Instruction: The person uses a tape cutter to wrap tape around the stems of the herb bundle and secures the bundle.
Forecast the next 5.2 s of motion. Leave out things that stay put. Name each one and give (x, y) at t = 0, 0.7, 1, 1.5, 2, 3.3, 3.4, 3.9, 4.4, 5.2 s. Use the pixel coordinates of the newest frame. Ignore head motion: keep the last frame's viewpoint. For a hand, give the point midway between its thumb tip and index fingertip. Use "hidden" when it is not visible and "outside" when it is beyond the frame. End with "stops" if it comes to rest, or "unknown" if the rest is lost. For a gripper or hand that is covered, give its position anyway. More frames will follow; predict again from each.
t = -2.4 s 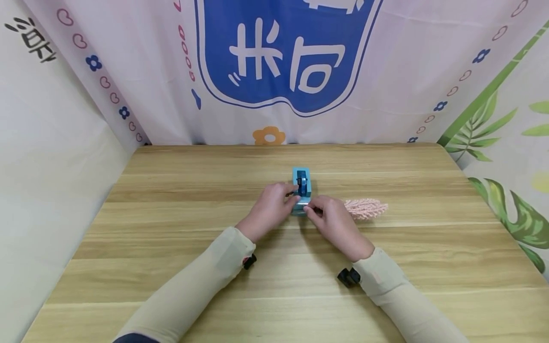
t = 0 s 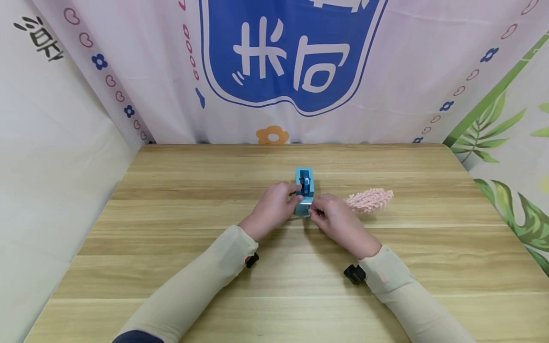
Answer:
pink dried herb bundle: (360, 202) (357, 208) (362, 211) (363, 211) (366, 209) (367, 208) (367, 208) (368, 208) (370, 219) (370, 219)
left hand: (296, 193) (295, 192) (293, 197) (296, 210) (297, 211) (299, 211) (299, 211) (299, 213) (299, 212) (299, 217)

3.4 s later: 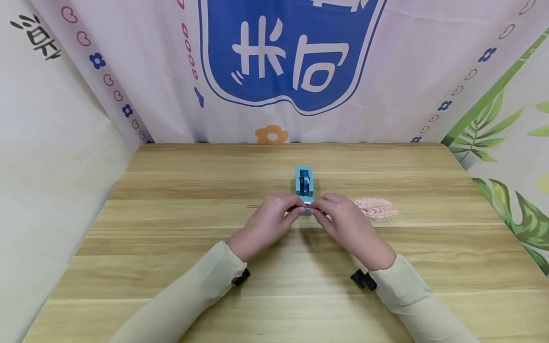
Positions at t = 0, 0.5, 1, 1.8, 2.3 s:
pink dried herb bundle: (366, 208) (368, 207) (370, 218) stops
left hand: (298, 211) (298, 213) (299, 211) (298, 217) (294, 224)
right hand: (302, 212) (302, 213) (301, 214) (299, 217) (308, 225)

